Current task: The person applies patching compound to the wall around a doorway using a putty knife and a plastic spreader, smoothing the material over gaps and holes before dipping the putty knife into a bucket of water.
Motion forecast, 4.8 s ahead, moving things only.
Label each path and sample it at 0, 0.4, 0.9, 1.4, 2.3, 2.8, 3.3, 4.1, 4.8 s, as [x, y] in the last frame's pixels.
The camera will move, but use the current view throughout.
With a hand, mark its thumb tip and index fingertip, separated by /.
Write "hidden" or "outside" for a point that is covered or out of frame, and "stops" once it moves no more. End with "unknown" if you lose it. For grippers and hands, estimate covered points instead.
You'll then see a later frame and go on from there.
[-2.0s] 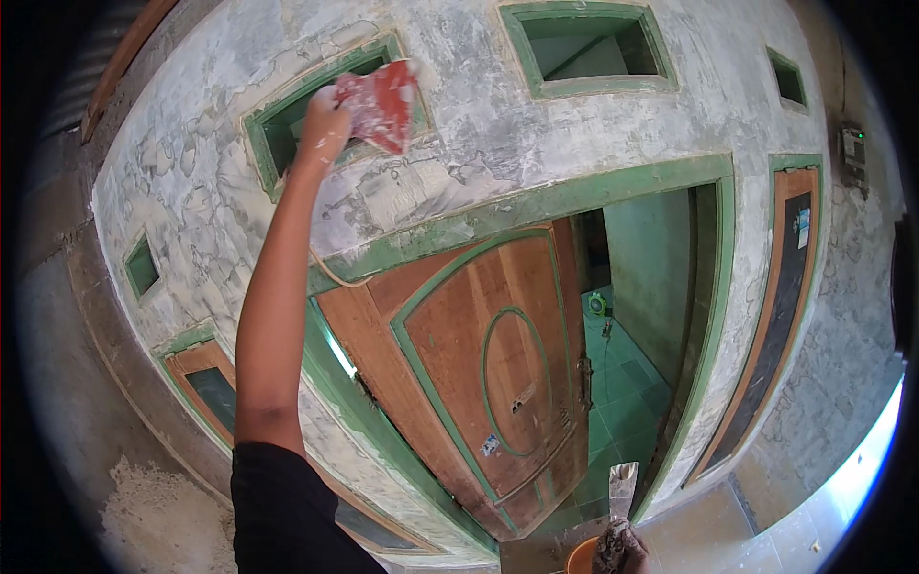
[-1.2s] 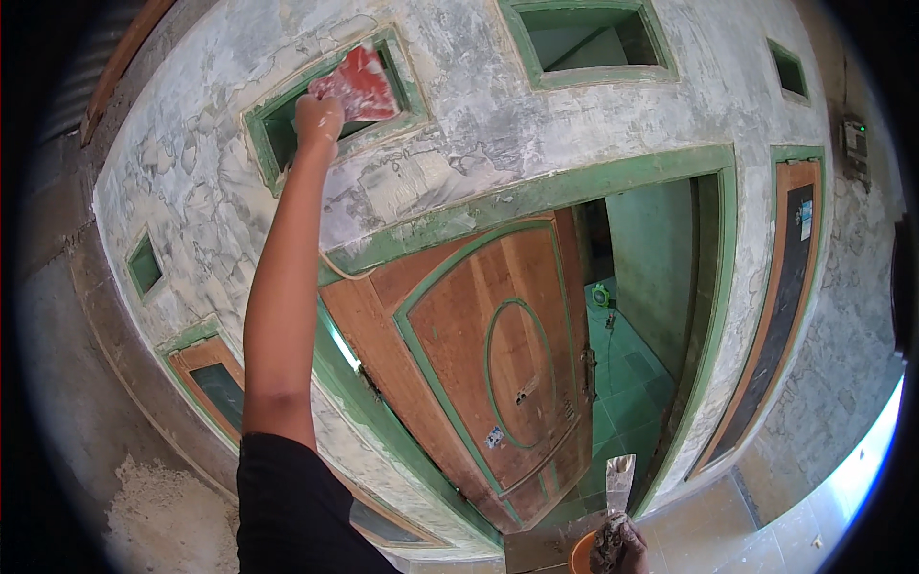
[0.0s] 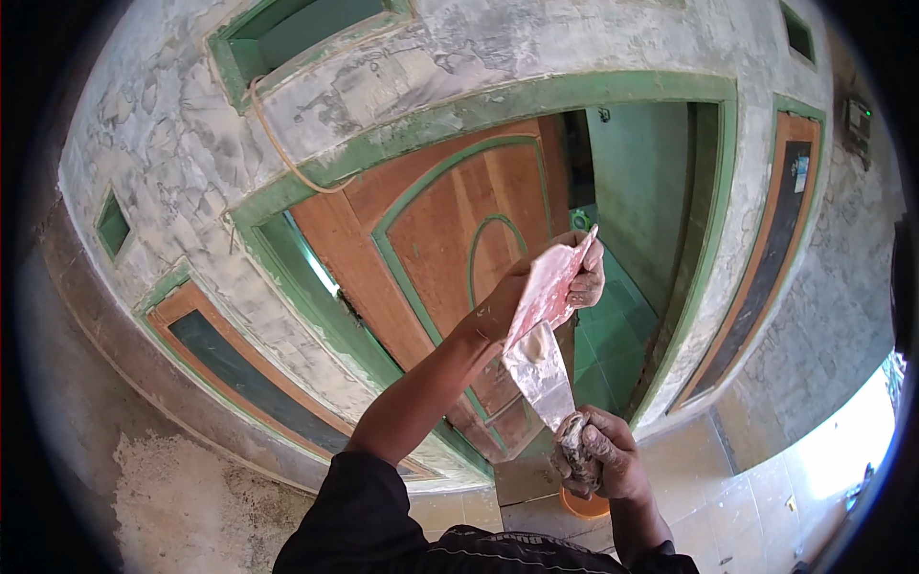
red plastic spreader: [549, 287] [548, 321] [546, 382] [533, 393] outside outside outside outside [497, 261]
metal putty knife: [551, 397] [635, 351] [606, 364] [606, 397] [602, 423] [610, 423] [603, 422] [607, 424] [585, 391]
left hand: [570, 253]/[577, 269] [522, 299]/[531, 295] [513, 373]/[515, 360] [503, 362]/[514, 350] outside outside outside outside [450, 274]/[454, 249]
right hand: [591, 429]/[561, 438] [657, 391]/[626, 402] [634, 401]/[607, 404] [619, 421]/[635, 408] [609, 449]/[615, 453] [614, 447]/[619, 454] [610, 444]/[614, 455] [615, 448]/[620, 451] [611, 428]/[598, 434]

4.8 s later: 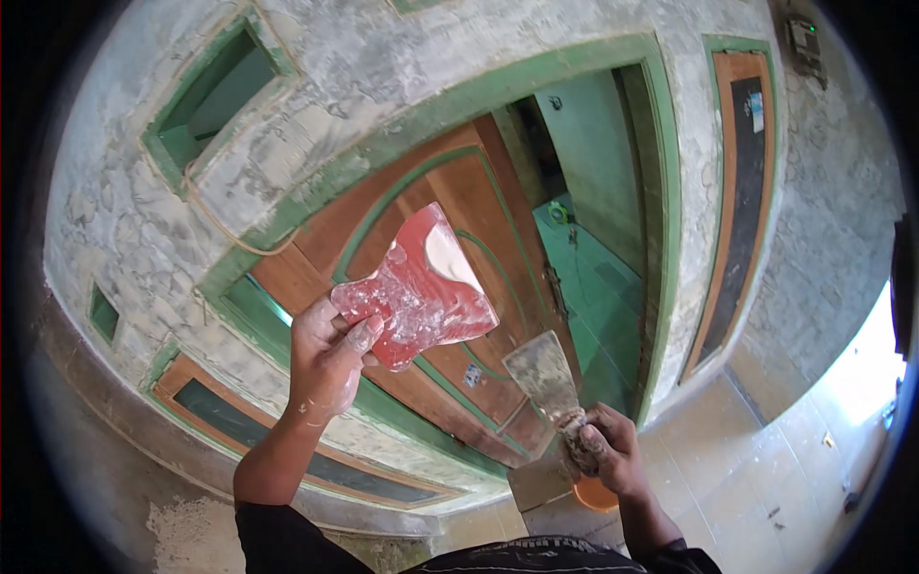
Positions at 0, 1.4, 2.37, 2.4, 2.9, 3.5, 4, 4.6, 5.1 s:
red plastic spreader: [419, 290] [412, 344] outside outside outside [456, 336] [479, 401] [446, 317] [327, 15]
metal putty knife: [554, 395] [586, 398] [609, 394] [609, 394] [615, 397] [546, 390] [582, 380] [601, 396] [598, 406]
left hand: [374, 313]/[377, 287] [354, 330]/[375, 309] [269, 7]/outside [270, 6]/outside [226, 29]/[246, 15] [411, 364]/[420, 333] [443, 415]/[455, 393] [383, 332]/[399, 304] [294, 73]/[323, 30]
right hand: [587, 428]/[577, 435] [596, 426]/[609, 409] [613, 421]/[624, 411] [613, 421]/[625, 412] [618, 424]/[628, 413] [579, 426]/[572, 431] [599, 417]/[600, 418] [611, 424]/[625, 413] [609, 436]/[623, 424]

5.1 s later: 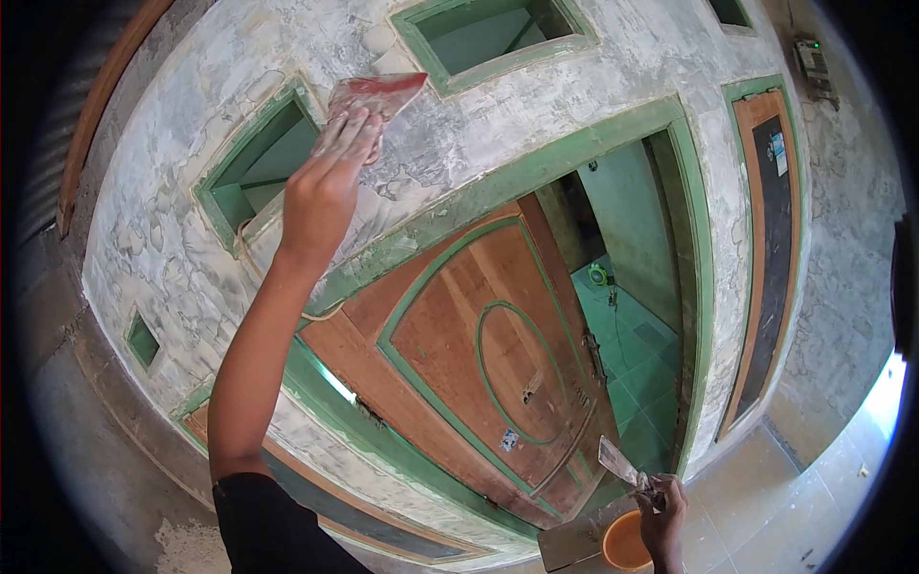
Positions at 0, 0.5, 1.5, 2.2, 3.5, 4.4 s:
red plastic spreader: [373, 103] [391, 104] [522, 413] [505, 445] [395, 143] [504, 345]
metal putty knife: [627, 471] [636, 471] [593, 472] [602, 459] [630, 469] [628, 464]
left hand: [345, 158]/[371, 118] [385, 147]/[402, 113] [482, 432]/[495, 396] [467, 444]/[484, 421] [383, 195]/[397, 158] [463, 373]/[464, 329]
right hand: [637, 498]/[651, 486] [643, 500]/[658, 487] [620, 501]/[612, 506] [623, 488]/[638, 473] [639, 499]/[657, 485] [642, 500]/[639, 501]

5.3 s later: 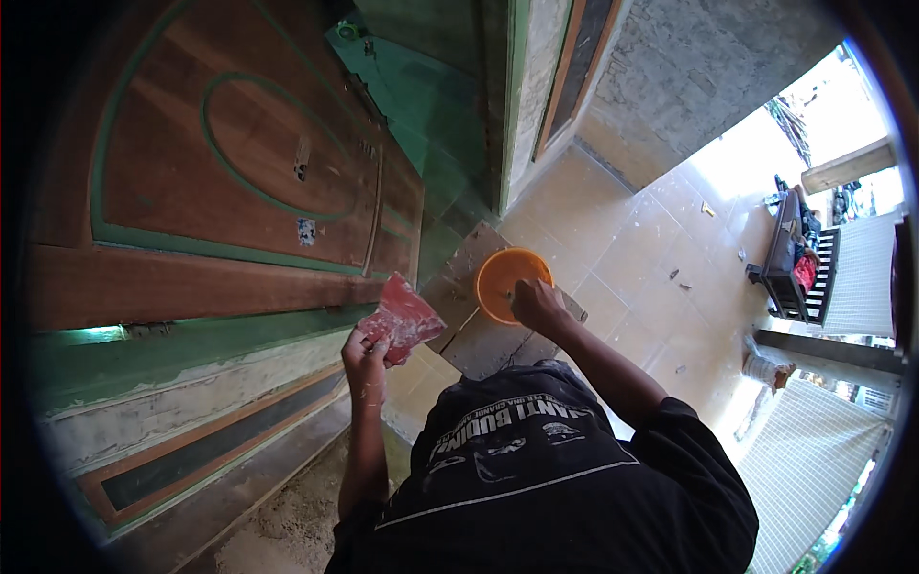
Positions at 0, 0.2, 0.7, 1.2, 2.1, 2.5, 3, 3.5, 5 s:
red plastic spreader: [402, 319] [410, 330] [398, 333] [401, 335] [405, 340] [404, 336] [415, 312] [540, 321] [504, 289]
metal putty knife: [513, 297] [504, 272] [529, 292] [509, 283] [533, 277] [519, 282] [546, 314] [538, 307] [536, 317]
left hand: [383, 338]/[380, 320] [393, 348]/[389, 331] [384, 347]/[383, 332] [388, 347]/[388, 334] [390, 350]/[390, 338] [391, 347]/[392, 335] [403, 329]/[402, 321] [518, 345]/[533, 324] [494, 301]/[494, 292]
right hand: [521, 298]/[522, 296] [515, 285]/[514, 281] [522, 298]/[527, 299] [515, 293]/[510, 285] [526, 291]/[525, 287] [517, 290]/[523, 290] [552, 326]/[556, 321] [556, 335]/[546, 330] [551, 350]/[554, 339]

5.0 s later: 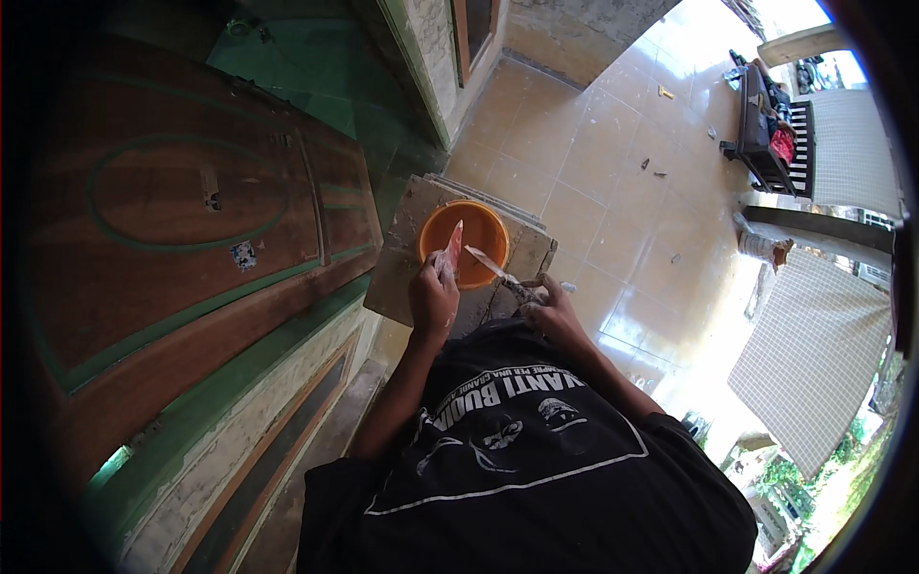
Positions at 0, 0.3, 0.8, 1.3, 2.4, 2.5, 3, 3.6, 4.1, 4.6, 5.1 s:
red plastic spreader: [452, 250] [463, 255] [475, 250] [448, 259] [454, 279] [468, 286] [420, 303] [429, 292] [429, 297] [410, 308] [403, 310]
metal putty knife: [497, 270] [500, 264] [503, 271] [530, 269] [507, 289] [506, 270] [486, 240] [482, 236] [494, 245] [467, 237] [471, 227]
left hand: [445, 266]/[443, 255] [455, 278]/[451, 262] [471, 267]/[468, 256] [451, 288]/[453, 267] [440, 283]/[436, 272] [455, 288]/[453, 278] [410, 307]/[406, 298] [414, 297]/[421, 290] [415, 300]/[402, 295] [397, 318]/[389, 310] [390, 323]/[386, 316]
right hand: [523, 302]/[524, 288] [513, 291]/[523, 272] [521, 301]/[522, 284] [563, 294]/[566, 298] [534, 311]/[542, 307] [531, 300]/[538, 298] [498, 255]/[502, 241] [491, 241]/[490, 232] [504, 242]/[510, 240] [481, 250]/[477, 236] [482, 251]/[484, 238]

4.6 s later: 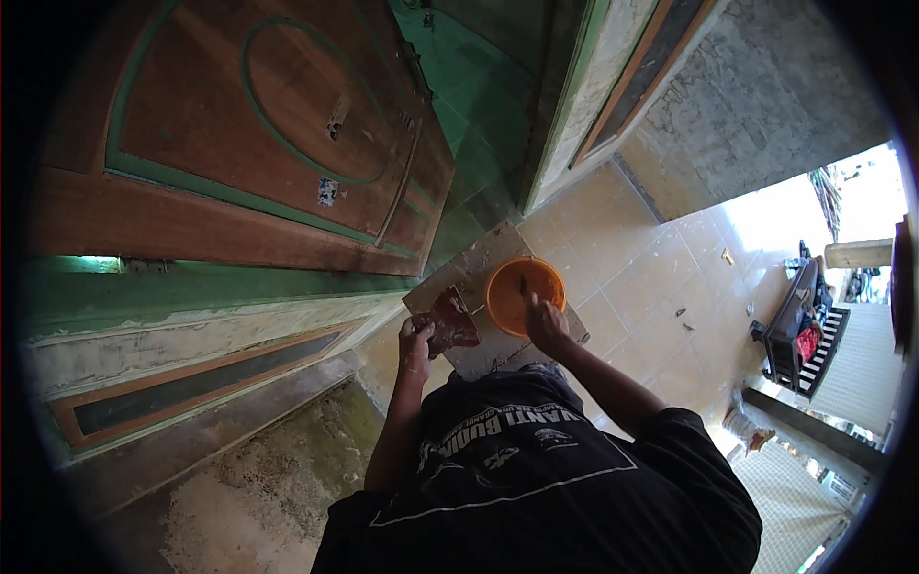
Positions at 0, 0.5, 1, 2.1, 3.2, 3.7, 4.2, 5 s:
red plastic spreader: [448, 323] [441, 321] [427, 323] [392, 347] [412, 297] [416, 293] [427, 276] [419, 271]
metal putty knife: [526, 293] [533, 287] [526, 285] [511, 303] [531, 297] [537, 286] [541, 297] [538, 279]
left hand: [432, 325]/[429, 315] [425, 325]/[423, 317] [410, 325]/[408, 318] [374, 351]/[374, 347] [394, 300]/[395, 296] [400, 294]/[401, 289] [410, 277]/[412, 273] [398, 270]/[402, 267]
right hand: [531, 309]/[534, 297] [532, 310]/[538, 301] [536, 306]/[533, 286] [522, 307]/[516, 304] [527, 302]/[527, 301] [529, 292]/[539, 281] [531, 296]/[545, 288] [531, 285]/[533, 284]

